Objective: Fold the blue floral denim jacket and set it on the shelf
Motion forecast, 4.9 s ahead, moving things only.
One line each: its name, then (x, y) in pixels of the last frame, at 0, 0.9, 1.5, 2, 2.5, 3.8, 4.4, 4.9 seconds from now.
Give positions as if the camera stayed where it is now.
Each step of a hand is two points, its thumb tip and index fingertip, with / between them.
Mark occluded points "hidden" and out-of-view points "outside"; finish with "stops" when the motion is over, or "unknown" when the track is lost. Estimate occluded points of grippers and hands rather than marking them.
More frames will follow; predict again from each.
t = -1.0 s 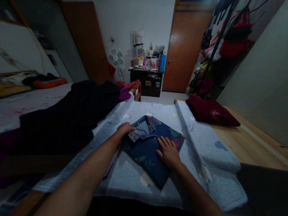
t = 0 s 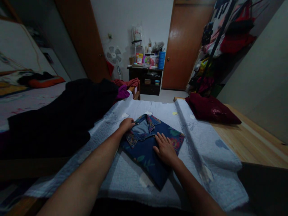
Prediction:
blue floral denim jacket: (152, 148) (153, 147) (152, 147) (152, 147) (151, 147) (154, 146) (153, 152) (152, 154)
left hand: (135, 124)/(134, 123) (139, 122)/(141, 119) (150, 143)/(150, 134) (135, 153)/(133, 148) (142, 150)/(141, 146) (136, 140)/(137, 128) (135, 157)/(130, 142) (143, 150)/(144, 139)

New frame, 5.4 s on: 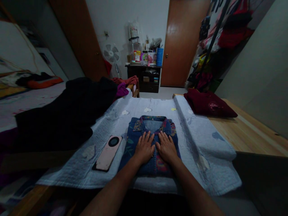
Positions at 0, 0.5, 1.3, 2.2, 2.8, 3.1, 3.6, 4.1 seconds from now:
left hand: (153, 146)/(155, 135) (157, 141)/(159, 135) (158, 142)/(158, 134) (150, 131)/(148, 125) (147, 124)/(147, 118) (149, 122)/(147, 116) (147, 113)/(146, 116) (142, 113)/(142, 113)
right hand: (157, 143)/(158, 134) (163, 131)/(163, 127) (159, 125)/(166, 118) (153, 136)/(155, 130) stops

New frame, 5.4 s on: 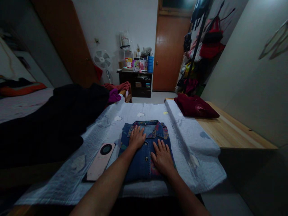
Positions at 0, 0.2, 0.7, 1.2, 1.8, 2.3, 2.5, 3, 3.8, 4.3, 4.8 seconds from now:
left hand: (145, 134)/(143, 129) (145, 134)/(143, 129) (150, 150)/(147, 139) (148, 151)/(148, 139) (138, 148)/(134, 139) (138, 147)/(132, 138) (138, 147)/(133, 138) (139, 147)/(133, 138) (132, 148)/(126, 139) (131, 147)/(129, 144) unknown
right hand: (151, 153)/(153, 142) (153, 157)/(156, 146) (156, 150)/(156, 141) (153, 148)/(155, 139) (157, 150)/(159, 143) (152, 141)/(157, 133) (153, 141)/(157, 133) (155, 150)/(158, 140) (164, 158)/(167, 146) (163, 145)/(163, 141) (161, 144)/(159, 137)

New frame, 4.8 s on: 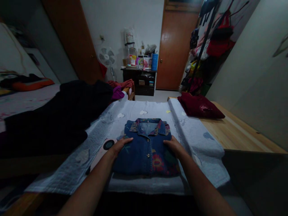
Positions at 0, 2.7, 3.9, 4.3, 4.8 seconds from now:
blue floral denim jacket: (147, 148) (202, 103) stops
right hand: (163, 142)/(161, 136) (214, 104)/(217, 102) (200, 113)/(204, 107) (173, 128)/(173, 121) (160, 138)/(160, 133)

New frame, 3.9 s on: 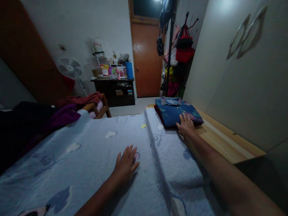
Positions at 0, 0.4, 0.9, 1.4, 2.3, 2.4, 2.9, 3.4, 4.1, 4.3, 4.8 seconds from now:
black jacket with brown collar: (20, 129) (20, 129) (20, 129) (20, 129) (20, 129) (20, 129) outside outside outside outside outside
left hand: (136, 162)/(136, 149) (117, 195)/(119, 176) (117, 198)/(117, 179) (113, 197)/(115, 181) outside outside outside (39, 198)/(54, 183) outside outside (51, 198)/(70, 183)
right hand: (177, 124)/(180, 115) (145, 155)/(145, 143) (128, 176)/(129, 165) (127, 177)/(129, 166) (129, 176)/(130, 166) (129, 176)/(130, 166) (129, 175)/(130, 166) (129, 175)/(130, 165) (129, 175)/(130, 166) (129, 175)/(131, 165) (128, 175)/(129, 167)

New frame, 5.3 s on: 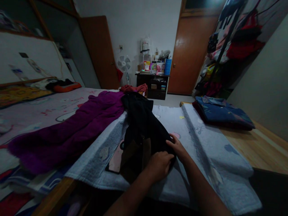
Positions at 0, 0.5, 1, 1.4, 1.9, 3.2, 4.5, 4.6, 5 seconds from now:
black jacket with brown collar: (144, 135) (154, 139) (156, 140) (163, 143) (164, 142) (170, 142) (165, 126) (164, 127) (163, 128)
left hand: (167, 159)/(172, 155) (137, 138)/(133, 134) (142, 139)/(137, 135) (131, 135)/(129, 129) (136, 137)/(127, 129) (147, 140)/(154, 136) (139, 123)/(138, 124) (141, 124)/(138, 122) (145, 145)/(142, 124)
right hand: (166, 141)/(167, 134) (184, 140)/(182, 136) (172, 131)/(177, 126) (200, 132)/(200, 129) (182, 138)/(188, 129) (190, 197)/(176, 165) (189, 124)/(189, 124) (184, 128)/(186, 125) (179, 155)/(180, 131)

